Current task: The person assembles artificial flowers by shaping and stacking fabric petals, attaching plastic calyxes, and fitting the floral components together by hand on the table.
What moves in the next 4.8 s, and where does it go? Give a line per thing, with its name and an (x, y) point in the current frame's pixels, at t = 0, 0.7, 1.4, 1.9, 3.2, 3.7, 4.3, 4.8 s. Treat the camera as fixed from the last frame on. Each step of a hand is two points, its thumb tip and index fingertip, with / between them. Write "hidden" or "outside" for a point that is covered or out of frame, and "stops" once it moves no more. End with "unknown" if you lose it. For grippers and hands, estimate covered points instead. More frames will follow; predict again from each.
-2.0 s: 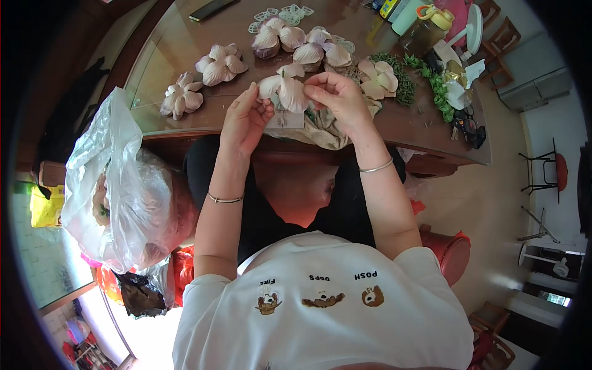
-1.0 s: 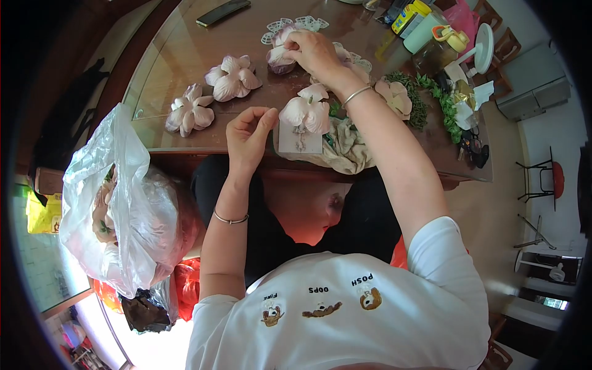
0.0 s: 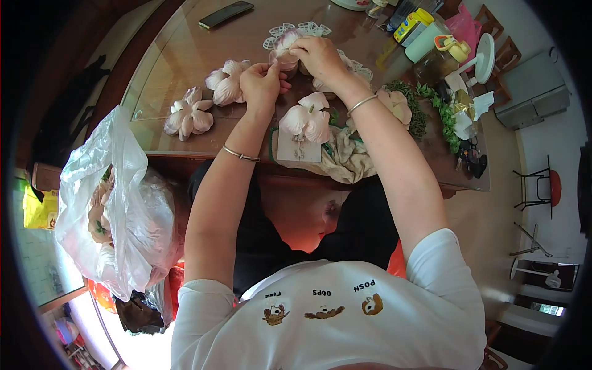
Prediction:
pink three-lobed fabric petal layer: (289, 44) (349, 35) (324, 163) (323, 159) (309, 106) (310, 107) (304, 111) (305, 113)
left hand: (277, 66)/(279, 69) (266, 75)/(265, 76) (311, 163)/(317, 161) (316, 165)/(319, 157) (297, 103)/(299, 108) (299, 102)/(302, 106) (300, 115)/(301, 112) (291, 141)/(291, 136)
right hand: (295, 51)/(296, 52) (376, 41)/(369, 33) (344, 187)/(342, 180) (354, 153)/(347, 148) (346, 99)/(344, 97) (344, 104)/(343, 103) (327, 114)/(326, 114) (337, 103)/(328, 108)

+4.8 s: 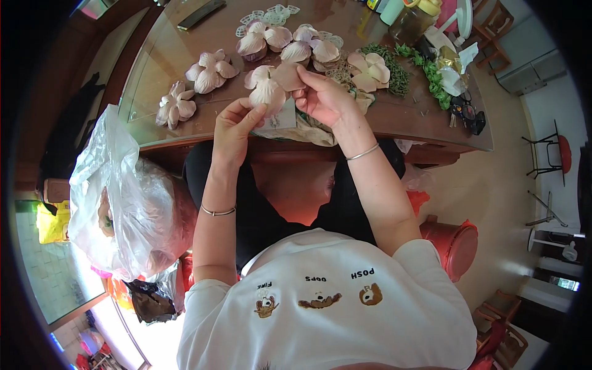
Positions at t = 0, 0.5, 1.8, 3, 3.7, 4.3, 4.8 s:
white plastic lattice calyx: hidden hidden (329, 38) (321, 44) (284, 73) (288, 68) (270, 77)
left hand: (259, 109)/(259, 106) (261, 115)/(262, 109) (246, 105)/(247, 104) (239, 104)/(239, 99) (296, 96)/(278, 69) (291, 92)/(280, 73) (285, 92)/(281, 76)
right hand: (299, 68)/(292, 74) (311, 87)/(307, 87) (340, 40)/(339, 39) (334, 42)/(325, 40) (295, 72)/(284, 63) (297, 70)/(289, 63) (279, 82)/(274, 69)

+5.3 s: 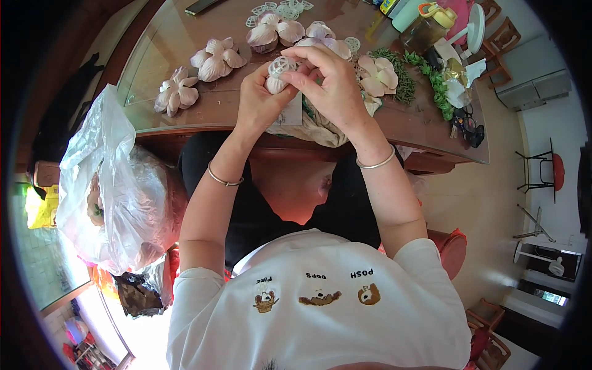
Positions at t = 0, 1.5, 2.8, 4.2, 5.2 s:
left hand: (294, 88)/(293, 72) (299, 87)/(294, 77) (262, 70)/(262, 83) (269, 69)/(269, 78) (262, 83)/(266, 84)
right hand: (288, 78)/(286, 58) (285, 67)/(288, 65) (285, 69)/(286, 66) (289, 65)/(291, 74) (299, 76)/(297, 78)

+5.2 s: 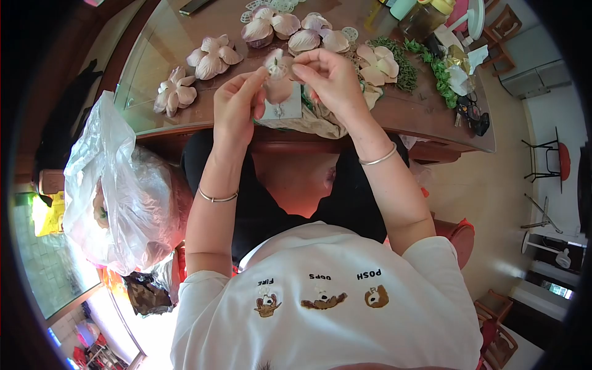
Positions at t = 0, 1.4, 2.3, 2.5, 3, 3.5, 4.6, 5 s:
purple-centered fabric petal layer: (315, 33) (315, 33) (315, 33) (315, 33) (315, 33) (315, 33) (308, 26) (346, 2)
left hand: (257, 78)/(262, 78) (267, 120)/(264, 105) (279, 144)/(282, 138) (276, 144)/(279, 139) (277, 147)/(279, 141) (277, 146)/(279, 140) (288, 42)/(299, 35) (297, 43)/(309, 34)
right hand: (294, 69)/(292, 71) (536, 270)/(493, 276) (515, 299)/(453, 323) (409, 172)/(396, 177) (335, 123)/(336, 116) (339, 111)/(342, 104) (315, 26)/(315, 27) outside

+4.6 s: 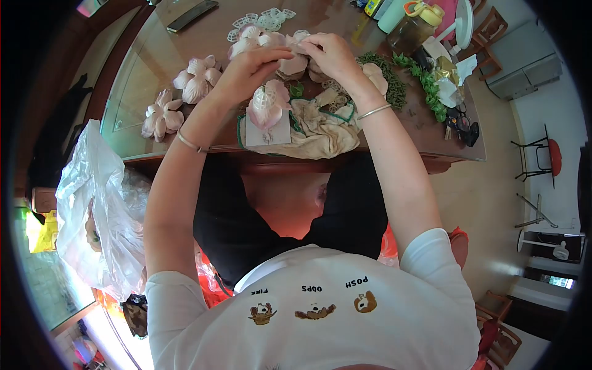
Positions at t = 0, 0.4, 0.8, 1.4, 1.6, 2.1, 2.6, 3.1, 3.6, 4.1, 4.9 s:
purple-centered fabric petal layer: (296, 45) (335, 20) (292, 41) (269, 87) (264, 102) (269, 92) (269, 94) (267, 102) (273, 102) (278, 99) (278, 99)
purple-centered fabric petal layer: hidden (309, 55) (309, 55) (309, 55) (309, 55) (309, 55) (309, 55) (309, 55) (309, 55) (298, 55) (329, 18)
left hand: (275, 64)/(287, 56) (284, 64)/(296, 55) (276, 14)/(292, 33) (253, 82)/(259, 78) (248, 98)/(255, 95) (251, 87)/(258, 91) (252, 80)/(261, 87) (253, 91)/(255, 101) (241, 110)/(246, 111) (228, 97)/(235, 98) (283, 66)/(299, 56)
right hand: (303, 45)/(303, 46) (348, 15)/(340, 15) (314, 41)/(307, 30) (290, 71)/(284, 67) (283, 91)/(277, 87) (286, 82)/(283, 81) (286, 81)/(283, 80) (281, 91)/(279, 87) (307, 86)/(298, 83) (300, 57)/(303, 52) (335, 36)/(332, 34)

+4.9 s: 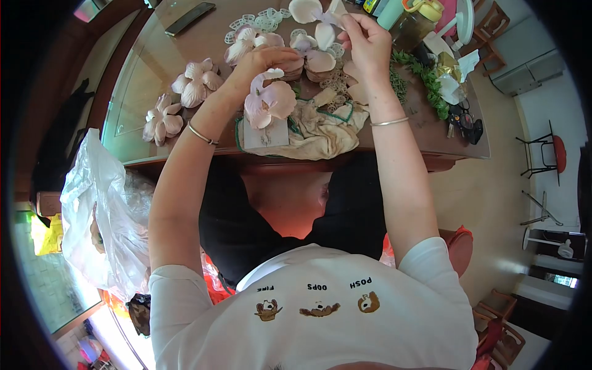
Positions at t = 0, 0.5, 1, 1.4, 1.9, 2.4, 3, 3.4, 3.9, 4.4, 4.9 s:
purple-centered fabric petal layer: (323, 17) (288, 59) (265, 115) (274, 131) (260, 94) (258, 87) (260, 85) (257, 87) (260, 89) stops
left hand: (279, 67)/(295, 57) (241, 71)/(257, 88) (263, 120)/(269, 115) (255, 136)/(259, 127) (243, 99)/(249, 100) (247, 94)/(253, 98) (250, 94)/(256, 97) (249, 94)/(255, 97) (249, 99)/(253, 102) (247, 101)/(252, 106) (231, 105)/(241, 107)
right hand: (330, 35)/(327, 33) (318, 76)/(313, 61) (297, 124)/(295, 102) (302, 119)/(291, 108) (290, 73)/(289, 63) (285, 65)/(287, 59) (286, 62)/(286, 55) unknown

